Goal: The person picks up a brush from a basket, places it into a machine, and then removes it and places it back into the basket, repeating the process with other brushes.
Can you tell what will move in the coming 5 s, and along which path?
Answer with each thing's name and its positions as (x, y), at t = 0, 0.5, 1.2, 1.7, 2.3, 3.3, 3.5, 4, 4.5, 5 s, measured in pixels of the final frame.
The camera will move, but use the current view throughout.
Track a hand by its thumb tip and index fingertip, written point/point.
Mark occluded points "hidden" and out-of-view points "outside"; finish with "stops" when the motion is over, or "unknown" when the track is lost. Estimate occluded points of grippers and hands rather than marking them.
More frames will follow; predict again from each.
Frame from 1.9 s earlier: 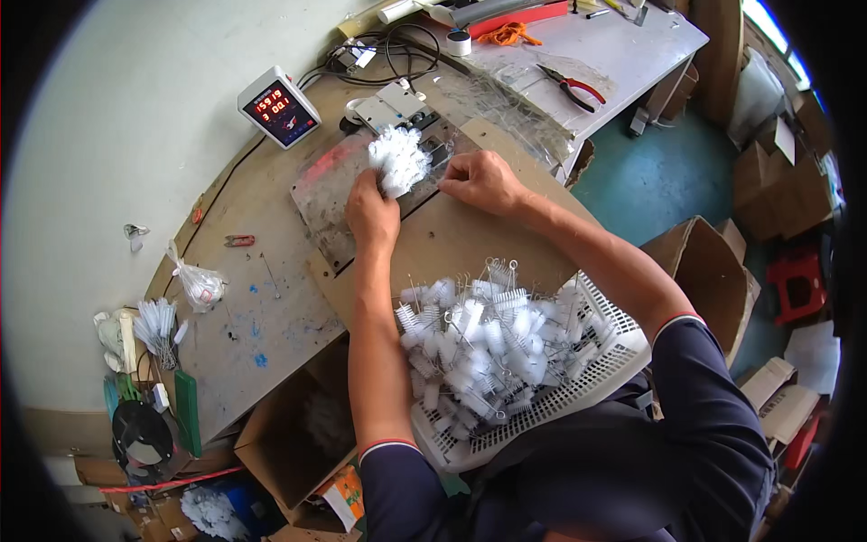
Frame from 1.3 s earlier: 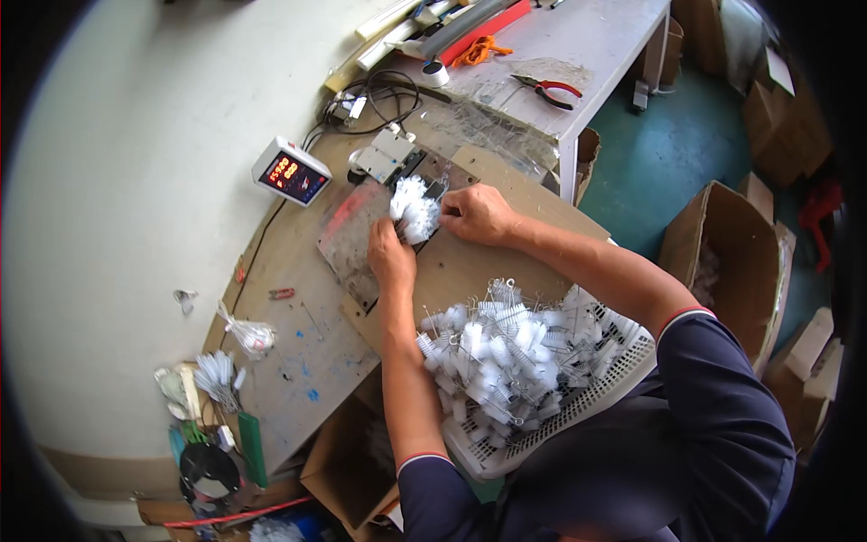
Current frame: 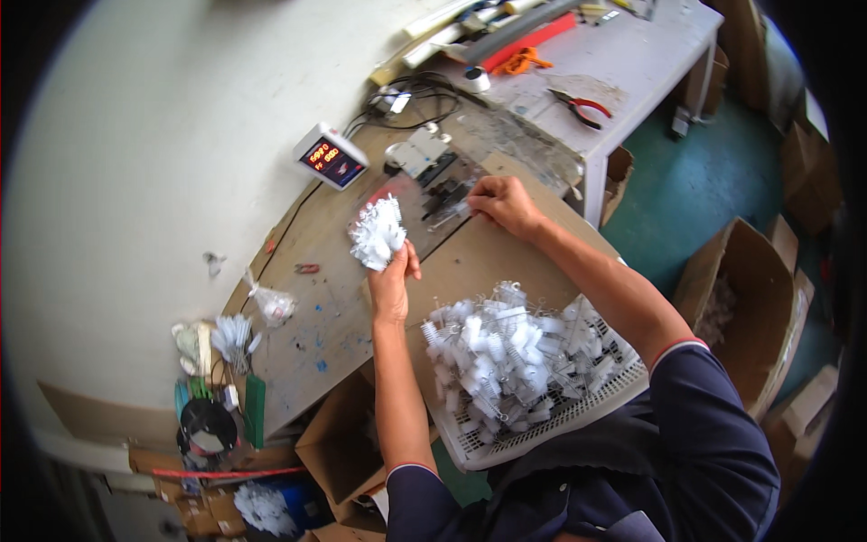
bunch of white brushes: (378, 232) (318, 377) (379, 425) hidden hidden hidden hidden hidden hidden hidden
small white wire brush: (461, 209) (470, 206) (471, 205) (471, 214) (443, 208) (448, 192) stops
left hand: (402, 243)/(405, 241) (343, 383)/(354, 384) (353, 434)/(346, 435) (437, 259)/(431, 250) (431, 238)/(431, 241) (437, 218)/(438, 222) (436, 218)/(438, 222) (432, 212)/(425, 207) (431, 209)/(428, 208) (425, 215)/(423, 226)

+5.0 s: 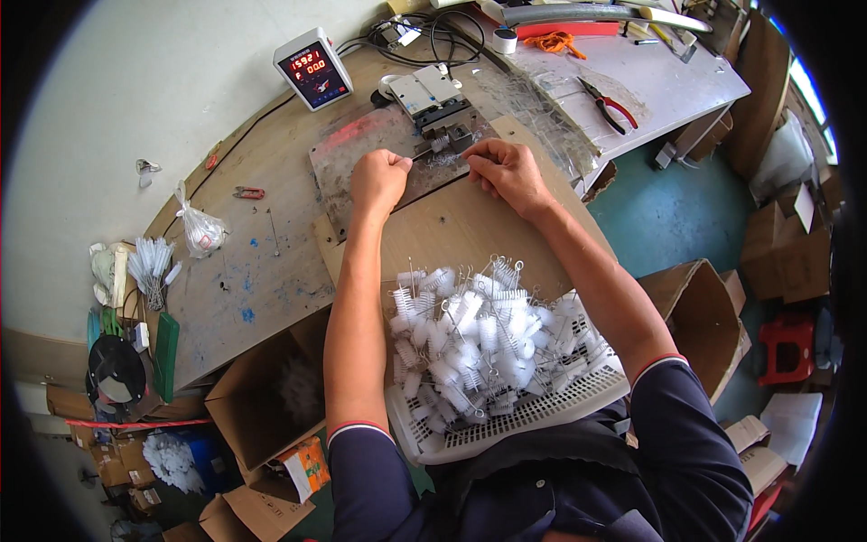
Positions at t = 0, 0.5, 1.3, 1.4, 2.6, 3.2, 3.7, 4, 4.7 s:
left hand: (404, 159)/(397, 172) (409, 159)/(409, 167) (414, 161)/(410, 169) (413, 162)/(410, 171) (405, 158)/(404, 167) (402, 160)/(404, 169) (403, 158)/(406, 165) (406, 156)/(408, 162) (410, 154)/(412, 160)

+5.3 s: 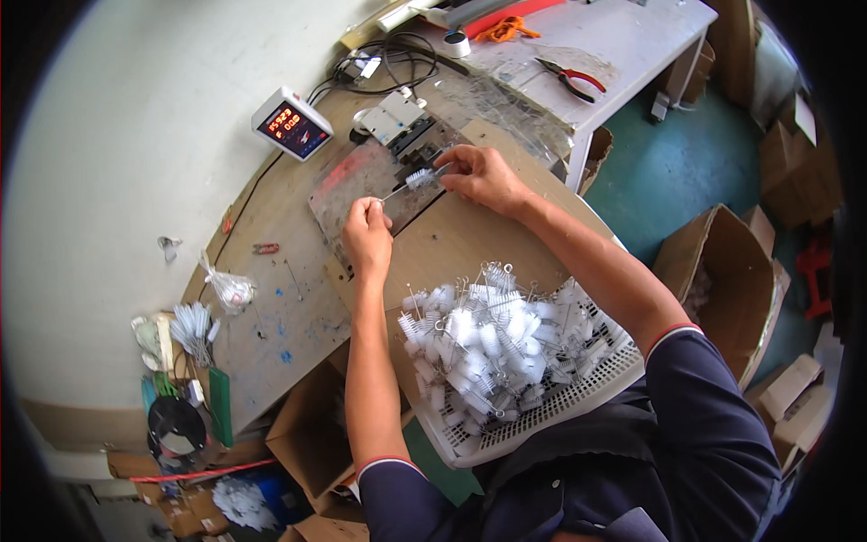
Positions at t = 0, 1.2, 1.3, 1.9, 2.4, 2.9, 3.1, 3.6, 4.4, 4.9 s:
small white wire brush: (420, 179) (347, 189) (346, 190) (335, 190) (343, 190) (350, 188) (351, 189) (352, 189) (373, 172) (400, 163)
small white wire brush: hidden hidden hidden hidden (445, 224) (435, 167) (430, 165) (429, 163) (420, 161) (420, 161)
small white wire brush: hidden hidden hidden hidden (427, 229) (422, 229) (422, 229) (422, 229) (419, 233) (431, 180)
left hand: (375, 203)/(383, 206) (362, 198)/(373, 202) (357, 200)/(369, 202) (341, 199)/(357, 199) (352, 201)/(364, 198) (357, 200)/(363, 196) (358, 201)/(367, 199) (359, 203)/(368, 200) (380, 182)/(381, 187) (400, 178)/(394, 183)
right hand: (444, 180)/(439, 169) (445, 181)/(442, 178) (447, 181)/(444, 179) (427, 290)/(432, 287) (467, 223)/(469, 217) (446, 180)/(454, 178) (444, 176)/(451, 177) (443, 174)/(449, 175) (429, 249)/(447, 233) (449, 199)/(453, 197)

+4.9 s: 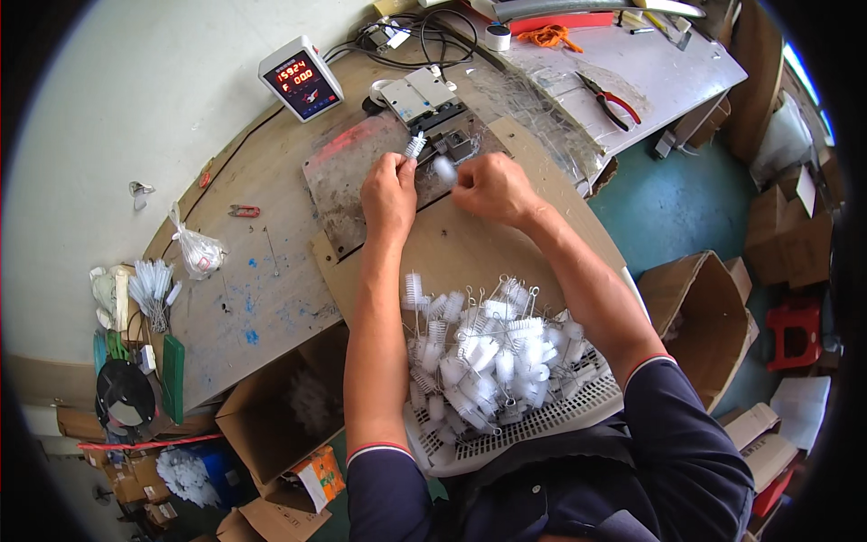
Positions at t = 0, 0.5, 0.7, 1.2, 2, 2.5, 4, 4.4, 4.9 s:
small white wire brush: (415, 145) (422, 156) (408, 156) (376, 157) (390, 153) (406, 144) (420, 156) (406, 148) (369, 147)
small white wire brush: (437, 146) (437, 146) (428, 152) (392, 137) (405, 131) (425, 124) (436, 140) (422, 131) hidden
small white wire brush: (444, 169) (448, 159) (449, 159) (448, 156) (441, 146) hidden hidden hidden hidden
small white wire brush: hidden hidden hidden hidden hidden hidden (432, 191) (439, 203) (451, 160)
left hand: (411, 160)/(403, 165) (414, 169)/(403, 167) (397, 174)/(393, 172) (372, 179)/(370, 175) (387, 166)/(383, 166) (403, 157)/(401, 160) (416, 170)/(407, 164) (406, 167)/(398, 163) (374, 165)/(371, 163)
right hand: (463, 194)/(466, 193) (466, 178)/(473, 179) (466, 178)/(472, 179) (465, 178)/(471, 181) (448, 164)/(463, 172) (425, 241)/(422, 230) (433, 204)/(450, 192) (467, 211)/(478, 198) (466, 177)/(474, 179)

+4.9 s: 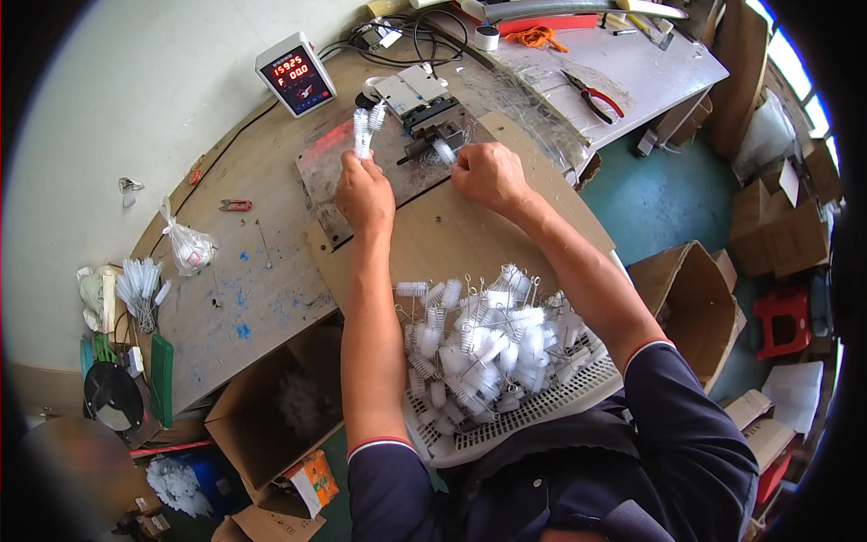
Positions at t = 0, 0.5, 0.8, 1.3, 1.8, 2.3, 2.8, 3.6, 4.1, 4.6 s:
small white wire brush: (363, 140) (372, 141) (386, 146) (410, 140) (411, 141) (425, 145) (399, 136) (380, 132) (390, 132) (410, 132)
small white wire brush: hidden hidden hidden hidden (434, 263) (445, 189) (446, 195) (439, 144) (437, 137) hidden
small white wire brush: hidden hidden hidden hidden hidden (459, 228) (462, 238) (465, 258) stops
small white wire brush: hidden hidden hidden hidden hidden (454, 250) (453, 252) (433, 244) stops
left hand: (368, 157)/(364, 155) (372, 157)/(366, 155) (379, 154)/(374, 150) (399, 153)/(396, 148) (399, 155)/(397, 149) (410, 159)/(407, 154) (394, 157)/(388, 153) (382, 154)/(377, 150) (388, 149)/(381, 149) (401, 153)/(395, 145)
right hand: (458, 169)/(465, 170) (454, 161)/(458, 163) (445, 155)/(457, 161) (445, 271)/(430, 263) (468, 229)/(467, 226) (469, 200)/(481, 192) (478, 200)/(483, 199) (453, 160)/(459, 159) (450, 155)/(458, 158) (464, 231)/(457, 229)

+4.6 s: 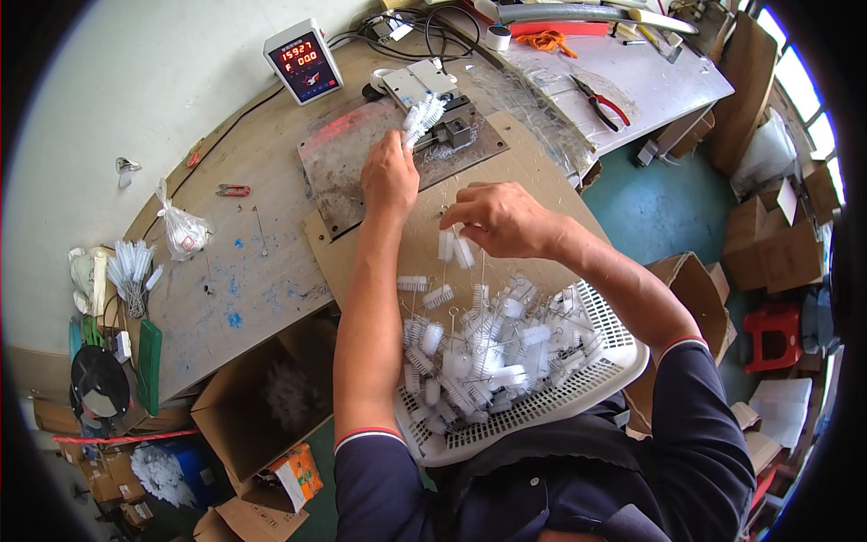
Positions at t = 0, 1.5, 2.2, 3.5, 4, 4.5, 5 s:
small white wire brush: (416, 126) (391, 127) (412, 129) (393, 140) (382, 142) (366, 139) (392, 154)
small white wire brush: (463, 251) (441, 142) hidden hidden hidden hidden hidden
small white wire brush: (446, 244) (446, 244) (433, 214) (461, 164) (457, 173) (454, 173) (435, 221)
left hand: (405, 147)/(400, 138) (385, 148)/(381, 147) (403, 145)/(401, 144) (395, 151)/(389, 152) (395, 153)/(396, 146) (384, 148)/(385, 139) (398, 158)/(399, 155)
right hand: (466, 229)/(460, 226) (456, 158)/(460, 159) (429, 255)/(433, 246) (441, 142)/(441, 132) (439, 148)/(441, 146) (467, 149)/(461, 146) (450, 143)/(449, 127)

